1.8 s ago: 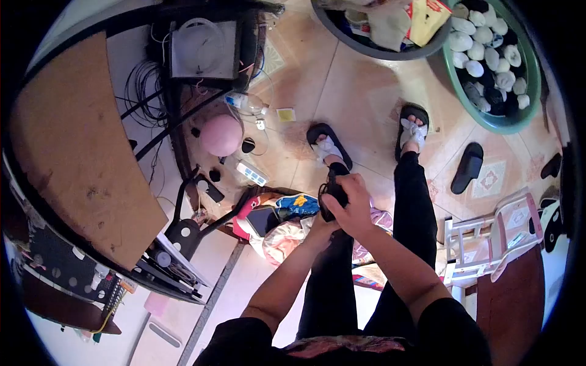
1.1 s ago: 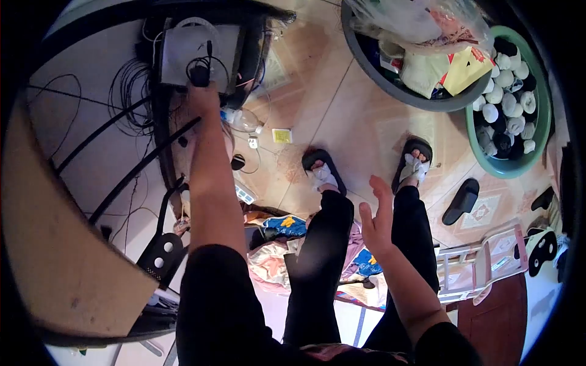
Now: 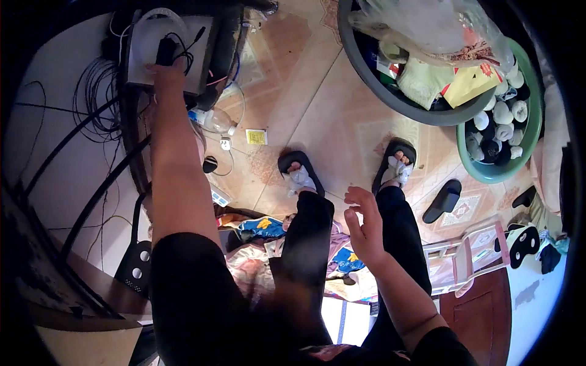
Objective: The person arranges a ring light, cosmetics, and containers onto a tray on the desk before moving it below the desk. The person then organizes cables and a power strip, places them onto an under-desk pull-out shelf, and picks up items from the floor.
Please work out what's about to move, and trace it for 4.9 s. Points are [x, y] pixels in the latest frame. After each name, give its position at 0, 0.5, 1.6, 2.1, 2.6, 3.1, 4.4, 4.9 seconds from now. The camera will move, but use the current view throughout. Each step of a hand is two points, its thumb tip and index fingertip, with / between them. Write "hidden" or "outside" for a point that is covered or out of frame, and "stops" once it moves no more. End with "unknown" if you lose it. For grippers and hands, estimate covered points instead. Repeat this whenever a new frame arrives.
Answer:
black power adapter with cable: [167, 51] [164, 55] [243, 179] hidden outside outside hidden hidden
gray rectangular tray: [168, 53] [167, 54] [254, 163] outside outside [106, 352] outside outside
white LED ring light: [161, 39] [161, 39] [237, 148] hidden outside [85, 365] hidden hidden
left hand: [180, 58]/[145, 68] [197, 84]/[165, 96] [268, 245]/[268, 242] outside outside outside outside unknown
right hand: [346, 211]/[350, 194] [340, 212]/[345, 199] [387, 252]/[401, 223] unknown

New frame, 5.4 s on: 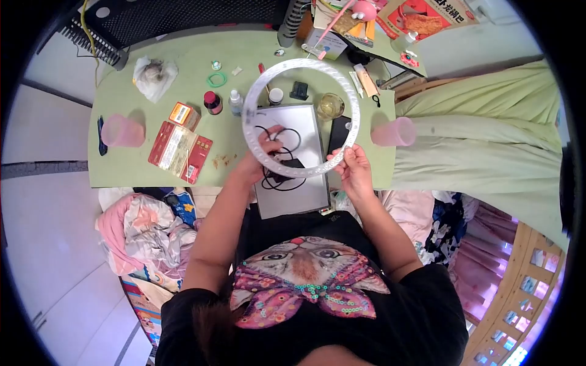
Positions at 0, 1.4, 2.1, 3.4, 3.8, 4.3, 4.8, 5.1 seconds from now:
black power adapter with cable: [288, 168] [291, 154] [288, 154] [287, 154] [285, 144] [276, 141] [266, 152] [275, 156]
gray rectangular tray: [290, 159] [290, 159] [290, 159] [290, 159] [290, 159] [278, 161] [271, 159] [273, 160]
white LED ring light: [300, 118] [358, 158] [342, 154] [342, 175] [325, 176] [301, 168] [285, 168] [296, 170]
left hand: [281, 145]/[282, 128] [296, 159]/[284, 133] [288, 164]/[291, 151] [292, 171]/[289, 144] [284, 161]/[285, 135] [272, 155]/[280, 131] [230, 157]/[221, 147] [230, 169]/[230, 156]
right hand: [350, 149]/[344, 149] [391, 189]/[388, 188] [389, 184]/[384, 179] [376, 191]/[376, 185] [356, 187]/[356, 180] [338, 172]/[335, 166] [320, 174]/[318, 169] [332, 173]/[330, 168]

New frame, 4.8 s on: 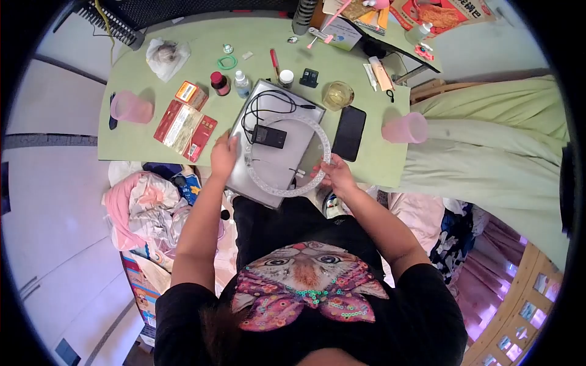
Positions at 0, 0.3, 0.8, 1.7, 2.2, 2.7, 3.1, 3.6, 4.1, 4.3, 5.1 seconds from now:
black power adapter with cable: [269, 136] [279, 141] [297, 145] [288, 146] stops
gray rectangular tray: [274, 144] [276, 145] [284, 152] stops
white LED ring light: [287, 155] [298, 157] [316, 157] [292, 157] stops
clear spray bottle with blue label: [242, 84] [242, 84] [242, 84] [242, 84] [242, 84] [266, 70] [303, 177] [309, 167] stops
small dark bottle with white cap: [286, 78] [286, 78] [286, 78] [286, 78] [286, 78] [286, 78] [286, 78] [287, 80] [325, 112] stops
dark bottle with red cap: [220, 83] [220, 83] [220, 83] [220, 83] [220, 83] [220, 83] [220, 83] [220, 83] [220, 83] [220, 83] [280, 105]
left hand: [231, 138]/[224, 128] [230, 150]/[231, 137] [243, 161]/[242, 139] [253, 167]/[249, 137] [239, 96]/[227, 70] [276, 80]/[270, 60] [316, 174]/[305, 155] [287, 90]/[297, 75] [316, 120]/[325, 104] [257, 76]/[259, 52] [278, 107]/[282, 84]
right hand: [322, 163]/[321, 158] [334, 163]/[333, 157] [353, 168]/[352, 162] [320, 179]/[333, 173] [331, 171]/[337, 167] [341, 191]/[344, 188] [341, 194]/[343, 191] [340, 195]/[341, 192] [343, 194]/[343, 192] [348, 198]/[348, 196] [340, 195]/[340, 192]

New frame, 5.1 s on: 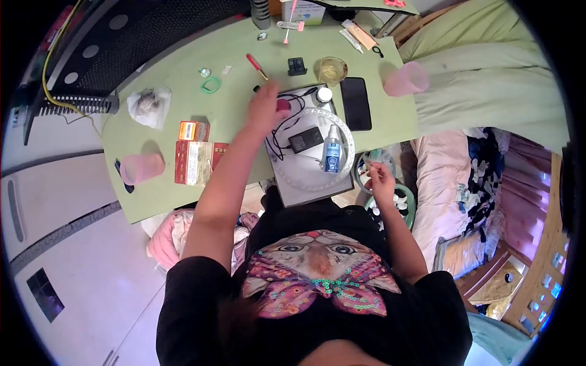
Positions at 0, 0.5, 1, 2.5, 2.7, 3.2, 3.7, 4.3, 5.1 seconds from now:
gray rectangular tray: [307, 145] [307, 145] [307, 145] [307, 145] [307, 145] [307, 145] [307, 145] [306, 138] [217, 160]
white LED ring light: [314, 149] [314, 149] [314, 149] [314, 149] [314, 149] [314, 149] [314, 149] [272, 152] [221, 157]
small dark bottle with white cap: [323, 95] [323, 95] [323, 95] [323, 95] [323, 95] [323, 95] [323, 95] [323, 96] [194, 119]
dark bottle with red cap: [282, 106] [281, 107] [281, 107] [281, 107] [281, 107] [281, 107] [281, 107] [283, 107] [175, 151]
small orange box: [193, 131] [197, 124] [304, 176] [289, 188] [289, 188] [289, 188] [289, 188] [293, 185] [225, 205]
flat red pouch: [201, 163] [201, 163] [201, 163] [211, 162] [248, 155] [319, 160] [313, 162] [316, 156] [220, 160]
thin cotton swab: hidden [212, 174] [212, 174] [204, 190] [228, 193] [303, 204] hidden hidden hidden
left hand: [281, 109]/[276, 87] [196, 126]/[173, 117] [307, 168]/[300, 157] [208, 195]/[207, 190] [232, 204]/[229, 192] [288, 213]/[287, 210] [290, 223]/[273, 211] [288, 180]/[278, 178] [217, 200]/[220, 201]
right hand: [371, 168]/[370, 165] [370, 166]/[368, 163] [360, 167]/[360, 165] [359, 153]/[357, 149] [342, 146]/[332, 142] [326, 154]/[325, 141] [320, 111]/[321, 104] [262, 80]/[267, 75] [205, 94]/[202, 86]

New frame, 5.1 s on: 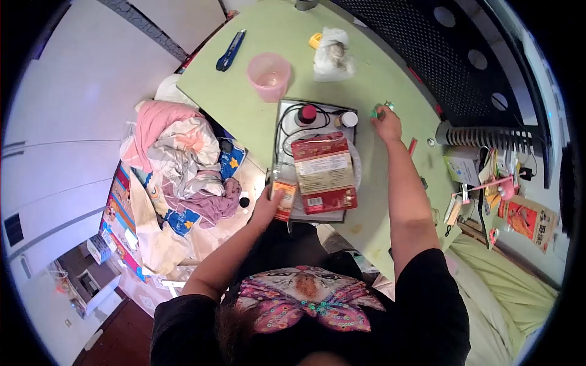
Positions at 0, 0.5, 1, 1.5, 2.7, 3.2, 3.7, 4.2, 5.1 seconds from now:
gray rectangular tray: [314, 161] [319, 163] [319, 162] [326, 157] stops
white LED ring light: [322, 167] [327, 168] [331, 169] [337, 164] stops
small dark bottle with white cap: [347, 120] [344, 114] [344, 112] stops
small orange box: [283, 200] [300, 205] [302, 205] [316, 209] stops
flat red pouch: [324, 172] [329, 172] [325, 184] [338, 178] [341, 183] stops
small green coiled loop: [378, 113] [333, 143] [302, 176] [311, 179] stops
white-lidded jar with red label: hidden hidden hidden hidden hidden [330, 126] [306, 144] [291, 139] [295, 131]
white-lidded jar with red label: hidden hidden hidden hidden hidden [353, 158] [351, 142] [324, 132] [313, 149]
left hand: [282, 190]/[275, 186] [299, 191]/[288, 180] [310, 197]/[284, 178] [313, 191]/[306, 184] [269, 182]/[269, 175] [274, 168]/[270, 153] [309, 157]/[291, 125] [294, 154]/[291, 127] [298, 150]/[282, 117]
right hand: [372, 120]/[378, 113] [338, 152]/[340, 145] [347, 186]/[354, 163] [363, 181]/[372, 163] unknown

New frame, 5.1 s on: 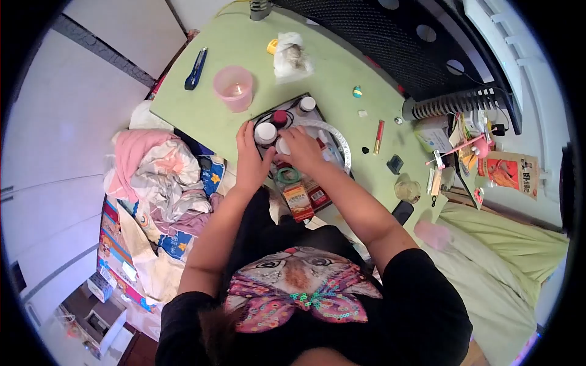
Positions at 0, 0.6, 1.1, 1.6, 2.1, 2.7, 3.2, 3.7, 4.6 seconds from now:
flat red pouch: [317, 178] [317, 178] [317, 178] [317, 178] [317, 178] [317, 178] [317, 178] [317, 178] [320, 195]
slim red and gold cosmetic tube: [379, 136] [378, 134] [350, 128] [295, 117] [299, 124] [304, 133] stops
crumpled white tissue: [291, 58] [291, 58] [291, 58] [291, 58] [291, 58] [293, 54] [314, 53] stops
small yellow container: [272, 47] [272, 47] [272, 47] [272, 47] [272, 47] [272, 47] [273, 46] [335, 83] [360, 163]
left hand: [271, 149]/[251, 122] [276, 182]/[266, 172] [286, 170]/[276, 169] [281, 170]/[272, 173] [285, 162]/[277, 166] [262, 180]/[254, 175] [242, 171]/[236, 165] [251, 170]/[247, 166] [313, 175]/[321, 169]
right hand: [281, 157]/[282, 136] [368, 146]/[377, 142] [363, 127]/[362, 124] [296, 127]/[300, 123] [299, 127]/[295, 116] [264, 74]/[263, 60] [273, 56]/[280, 36] [330, 93]/[345, 78] [355, 172]/[369, 157]

